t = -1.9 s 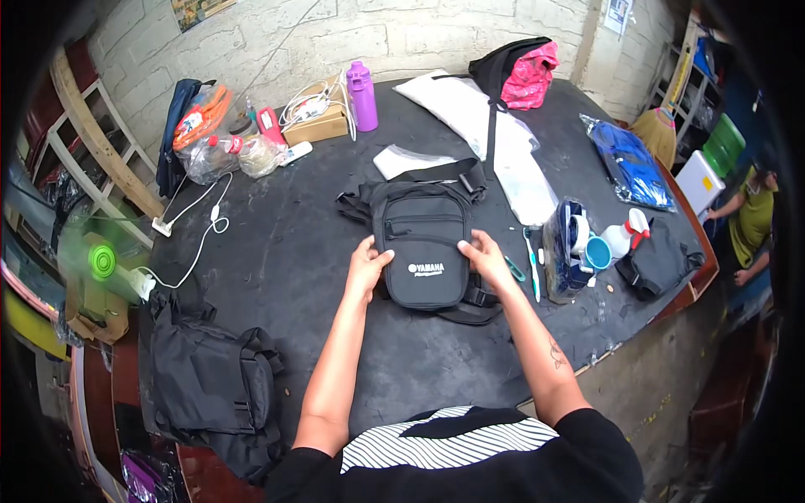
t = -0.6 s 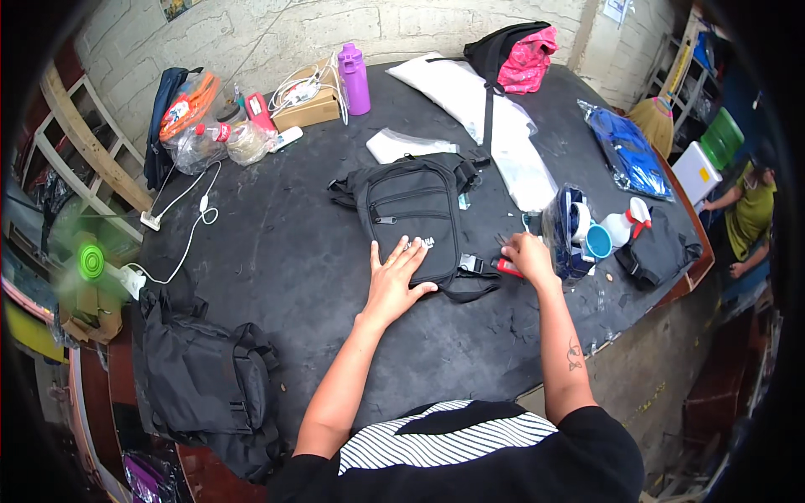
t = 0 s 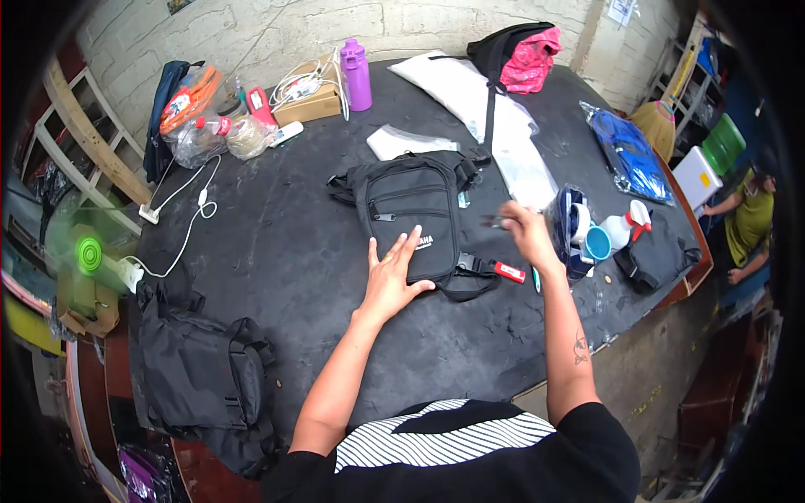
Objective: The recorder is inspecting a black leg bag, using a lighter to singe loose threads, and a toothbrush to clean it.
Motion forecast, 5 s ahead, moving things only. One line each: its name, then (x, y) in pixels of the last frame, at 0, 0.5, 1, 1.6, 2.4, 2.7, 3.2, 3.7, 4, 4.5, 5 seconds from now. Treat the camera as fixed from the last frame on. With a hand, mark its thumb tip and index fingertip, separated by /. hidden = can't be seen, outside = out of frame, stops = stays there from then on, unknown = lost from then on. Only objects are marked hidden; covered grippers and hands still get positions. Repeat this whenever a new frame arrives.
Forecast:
black Yamaha leg bag: (411, 220) (411, 220) (411, 220) (416, 163) (419, 221) (417, 225) stops
black Yamaha leg bag: (197, 368) (197, 368) (197, 368) (197, 368) (197, 368) (197, 368) (197, 368) (202, 368) (250, 282) (432, 140) (431, 190)
green thread snips: (497, 223) (424, 244) (476, 218) (488, 231) (506, 250) stops
left hand: (433, 287)/(418, 229) (433, 288)/(414, 224) (412, 275)/(388, 231) (375, 181)/(360, 161) (380, 242)/(365, 209) (380, 246)/(370, 217) (313, 292)/(292, 267) (194, 406)/(173, 413) (287, 331)/(223, 300) (346, 231)/(344, 216) (393, 200)/(390, 193)
right hand: (503, 227)/(498, 221) (445, 245)/(430, 249) (489, 219)/(481, 216) (451, 175)/(465, 149) (455, 242)/(462, 215) (451, 237)/(454, 208) (391, 256)/(392, 224) (287, 378)/(258, 342) (294, 343)/(284, 287) (472, 165)/(464, 149) (469, 194)/(475, 175)

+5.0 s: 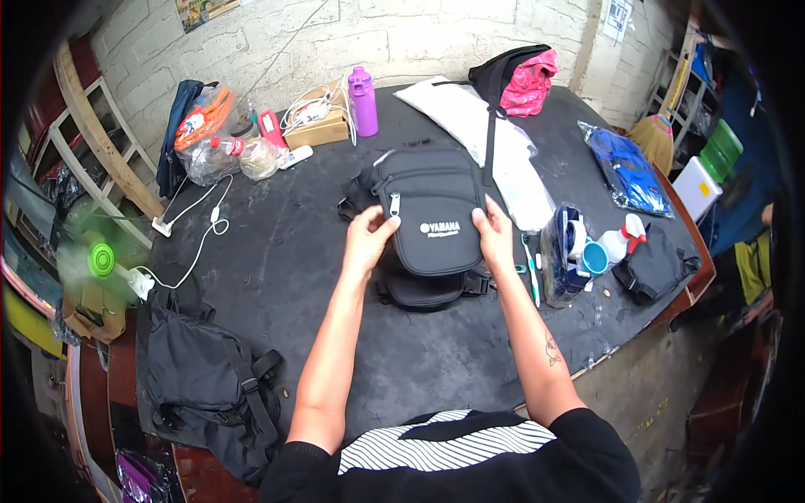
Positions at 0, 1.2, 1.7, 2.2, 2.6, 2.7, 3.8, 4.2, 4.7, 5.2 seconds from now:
black Yamaha leg bag: (434, 210) (413, 247) (415, 242) (418, 240) (418, 243) (417, 243) (424, 248) (423, 243) (427, 238) (434, 252)
left hand: (398, 219)/(396, 213) (388, 245)/(383, 214) (384, 233)/(365, 206) (450, 246)/(444, 211) (455, 259)/(450, 229) unknown
right hand: (470, 214)/(476, 196) (421, 231)/(419, 196) (452, 207)/(461, 196) (461, 186)/(458, 195) (478, 183)/(481, 179) (467, 186)/(469, 180) (455, 201)/(455, 198) (479, 189)/(479, 191) (462, 232)/(474, 228) (459, 246)/(469, 214)

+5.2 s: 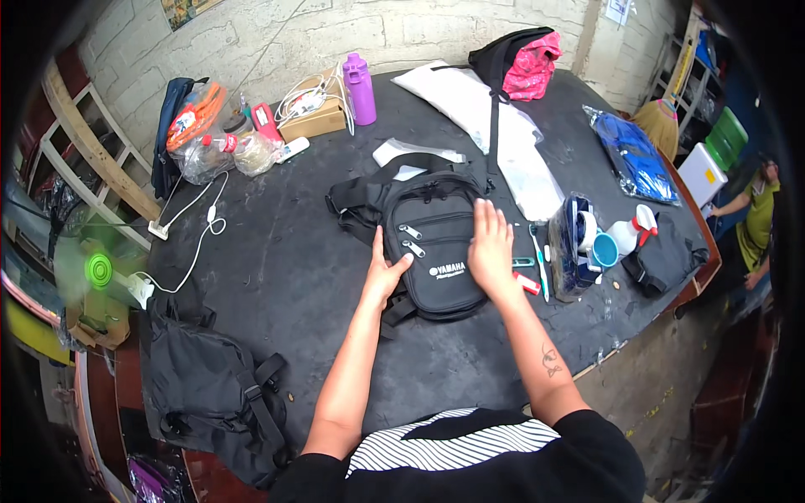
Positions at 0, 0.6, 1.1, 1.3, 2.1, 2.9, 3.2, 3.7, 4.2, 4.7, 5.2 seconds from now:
black Yamaha leg bag: (204, 381) (208, 373) (231, 354) (290, 308) (315, 253) (436, 238) (425, 241) (412, 242) stops
red lighter: (528, 284) (528, 284) (528, 284) (528, 284) (528, 284) (528, 284) (528, 284) (528, 284) (528, 284) (515, 279) (513, 238)
left hand: (412, 257)/(378, 228) (201, 391)/(172, 398) (238, 367)/(192, 366) (310, 316)/(260, 295) (290, 299)/(281, 290) (401, 254)/(379, 225) (387, 258)/(373, 227) (373, 260)/(359, 237) (371, 264)/(365, 240) stops
right hand: (465, 239)/(475, 206) (456, 249)/(457, 239) (346, 352)/(329, 308) (321, 353)/(308, 278) (334, 231)/(324, 182) (473, 246)/(489, 214) (460, 249)/(498, 211) (447, 259)/(479, 209) (426, 264)/(462, 214) (510, 275)/(517, 269) (505, 235)/(507, 237)

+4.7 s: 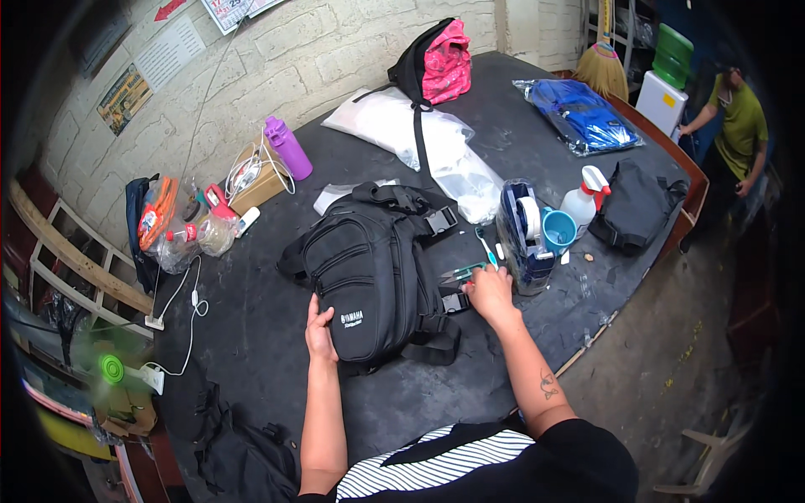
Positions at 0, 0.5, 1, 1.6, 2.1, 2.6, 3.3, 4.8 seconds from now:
black Yamaha leg bag: (361, 287) (361, 288) (361, 288) (363, 287) (367, 284) (355, 233) (379, 263) (380, 265)
red lighter: (473, 288) (453, 251) (432, 253) (413, 243) (412, 222) (411, 198) (438, 250) (446, 256)
left hand: (332, 310)/(320, 289) (331, 311)/(322, 288) (332, 311)/(322, 292) (335, 310)/(325, 291) (316, 299)/(322, 280) (313, 263)/(289, 239) (345, 288)/(329, 287) (436, 287)/(422, 248)
right hand: (469, 285)/(475, 277) (447, 250)/(452, 251) (416, 251)/(427, 250) (402, 244)/(416, 235) (417, 244)/(434, 248) (397, 208)/(403, 171) (420, 249)/(440, 233) (435, 256)/(444, 242)

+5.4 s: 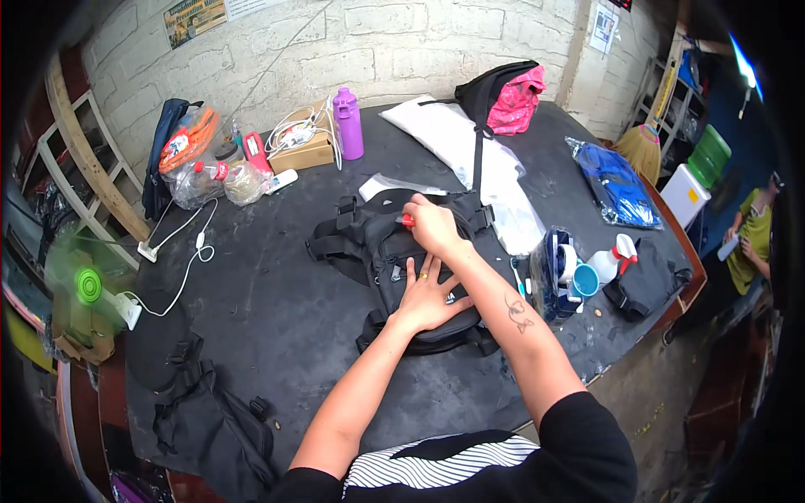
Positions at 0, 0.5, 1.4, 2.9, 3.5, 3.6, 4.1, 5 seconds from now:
green thread snips: hidden hidden hidden hidden (408, 277) (400, 288) (387, 332) (473, 312)
red lighter: (407, 220) (482, 281) (502, 282) (513, 291) stops
left hand: (472, 303)/(463, 268) (371, 244)/(371, 233) (331, 326)/(325, 311) (391, 285)/(379, 267) (376, 250)/(361, 245) (379, 246)/(366, 243) (376, 242)/(365, 248) (277, 320)/(264, 301)
right hand: (413, 224)/(407, 209) (466, 284)/(477, 268) (484, 275)/(496, 263) (399, 266)/(401, 260) (388, 304)/(426, 277) (385, 318)/(417, 291) (401, 327)/(409, 319) (511, 289)/(511, 293)

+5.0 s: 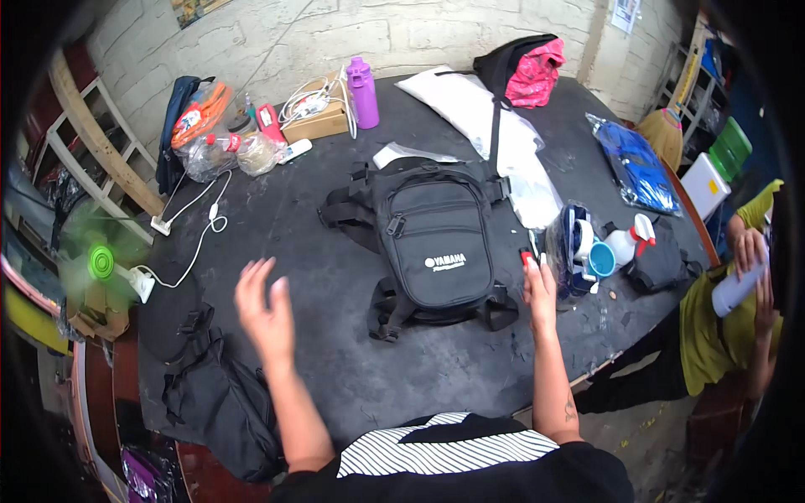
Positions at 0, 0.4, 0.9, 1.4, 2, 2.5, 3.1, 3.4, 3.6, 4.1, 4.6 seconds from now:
black Yamaha leg bag: (226, 412) (223, 416) (288, 267) (417, 224) (435, 215) (446, 240) (443, 243) (442, 243) (441, 243) (452, 242) (442, 223)
green thread snips: (482, 287) (521, 278) (521, 278) (521, 278) (521, 278) (521, 278) (521, 278) (521, 278) (521, 278) (521, 278) hidden
left hand: (285, 288)/(272, 268) (233, 379)/(209, 367) (228, 238)/(219, 225) (356, 214)/(368, 204) (355, 169)/(385, 170) (401, 213)/(373, 198) unknown
right hand: (527, 265)/(527, 269) (521, 287)/(529, 265) (451, 270)/(454, 249) (465, 175)/(445, 173) (483, 159)/(483, 143) (486, 187)/(489, 150) (464, 183)/(466, 174) (467, 178)/(471, 176) (477, 162)/(481, 161) (539, 265)/(541, 262) (491, 238)/(496, 218)

